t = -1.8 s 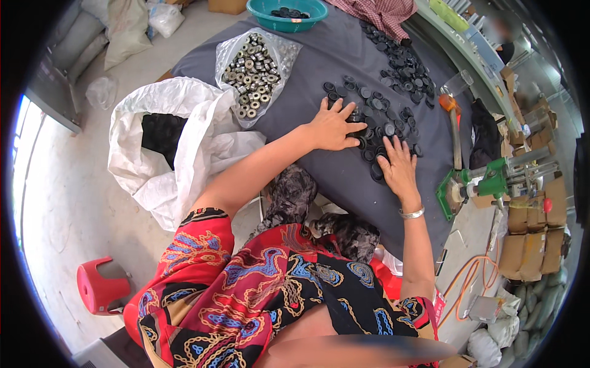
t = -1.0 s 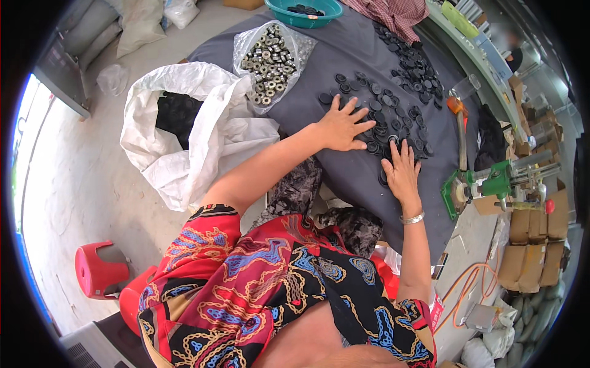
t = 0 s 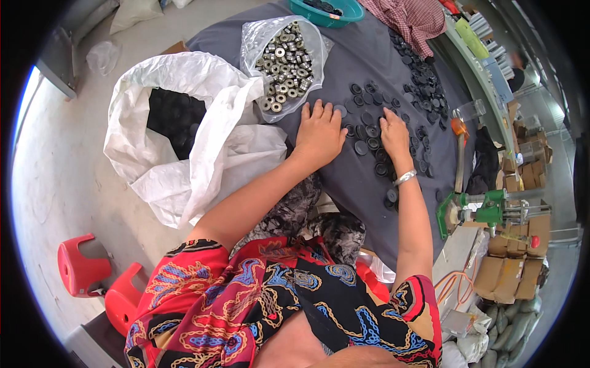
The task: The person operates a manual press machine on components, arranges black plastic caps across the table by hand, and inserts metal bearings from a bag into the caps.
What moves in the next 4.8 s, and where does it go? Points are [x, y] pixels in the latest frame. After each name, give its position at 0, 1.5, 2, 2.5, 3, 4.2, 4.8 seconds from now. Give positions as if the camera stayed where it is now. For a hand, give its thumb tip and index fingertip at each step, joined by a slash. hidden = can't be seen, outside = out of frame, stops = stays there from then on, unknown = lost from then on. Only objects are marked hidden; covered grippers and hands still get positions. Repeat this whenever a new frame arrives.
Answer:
left hand: [343, 129]/[336, 111] [335, 127]/[334, 110] [335, 127]/[335, 110] [334, 127]/[333, 109] [334, 130]/[333, 112] [336, 131]/[335, 113] [330, 126]/[330, 113]
right hand: [380, 118]/[382, 107] [376, 125]/[375, 123] [380, 129]/[382, 128] [380, 131]/[380, 123] [373, 93]/[375, 87] [359, 86]/[358, 82] [348, 110]/[349, 101]

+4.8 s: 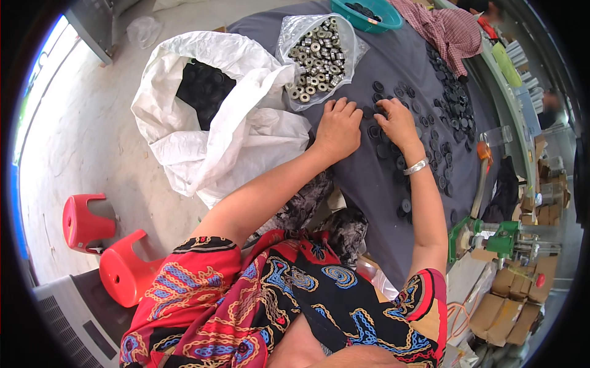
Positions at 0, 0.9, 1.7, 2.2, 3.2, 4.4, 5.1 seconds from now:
round black plastic cap: hidden hidden hidden hidden hidden [385, 149] [381, 168]
right hand: [377, 115]/[379, 105] [364, 115]/[368, 108] [393, 116]/[394, 110] [393, 110]/[393, 105] [368, 120]/[375, 112] [378, 144]/[382, 128] [392, 150]/[396, 138]

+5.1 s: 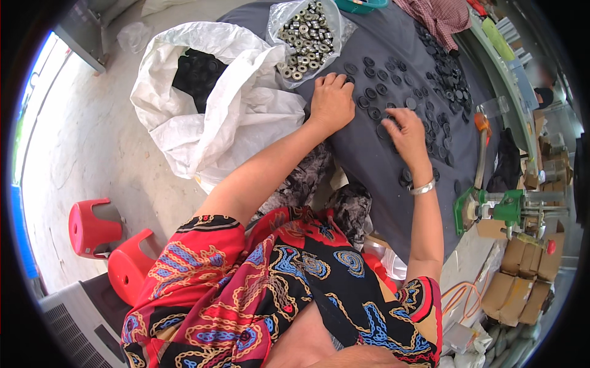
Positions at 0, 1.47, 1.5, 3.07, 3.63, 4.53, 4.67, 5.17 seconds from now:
right hand: [389, 120]/[391, 109] [388, 112]/[393, 112] [389, 108]/[393, 108] [421, 97]/[421, 94] [411, 77]/[413, 76] [414, 101]/[421, 98] [415, 103]/[422, 99] [418, 91]/[417, 90]

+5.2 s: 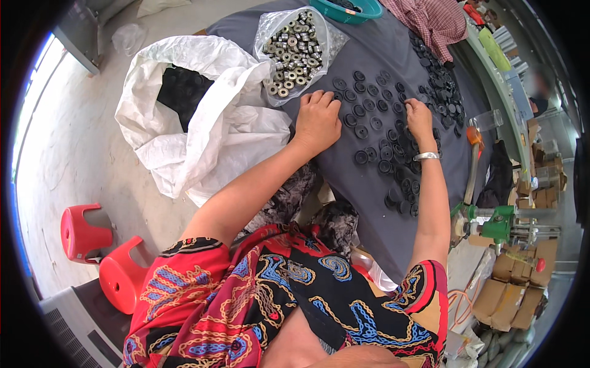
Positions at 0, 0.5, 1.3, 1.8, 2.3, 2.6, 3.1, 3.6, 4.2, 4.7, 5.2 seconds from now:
right hand: [408, 104]/[407, 102] [410, 135]/[413, 126] [407, 132]/[406, 125] [399, 165]/[400, 153] [388, 161]/[388, 149] [378, 166]/[379, 153] [352, 167]/[355, 152] [370, 158]/[378, 144] [348, 195]/[347, 182] [365, 158]/[371, 145] [402, 165]/[404, 155]

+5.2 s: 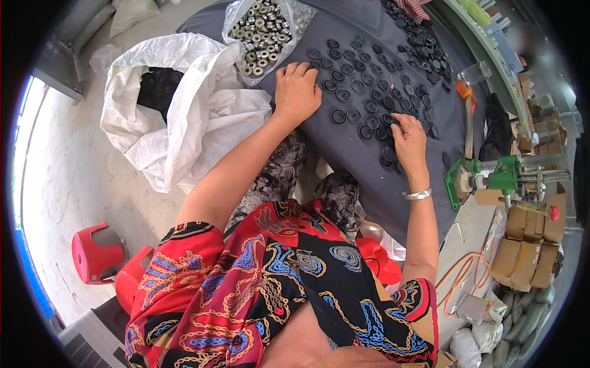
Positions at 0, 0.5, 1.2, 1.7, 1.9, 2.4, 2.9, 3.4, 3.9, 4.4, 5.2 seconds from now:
right hand: [393, 126]/[394, 115] [378, 118]/[381, 107] [396, 98]/[395, 93] [398, 99]/[397, 91] [402, 98]/[402, 92] [396, 87]/[399, 83] [386, 109]/[389, 104] [406, 90]/[410, 85] [412, 85]/[412, 84] [425, 96]/[425, 92] [423, 88]/[425, 84]

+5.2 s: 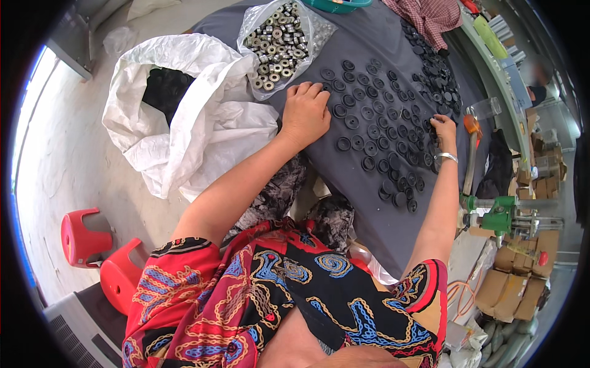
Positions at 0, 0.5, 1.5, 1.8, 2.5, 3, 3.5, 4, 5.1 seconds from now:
round black plastic cap: hidden hidden hidden hidden hidden hidden hidden [417, 200] [424, 226]
right hand: [431, 118]/[433, 114] [434, 118]/[434, 115] [431, 136]/[435, 131] [423, 140]/[424, 135] [413, 142]/[416, 142] [418, 145]/[420, 141] [407, 157]/[413, 149] [412, 203]/[422, 196] [417, 223]/[426, 221]

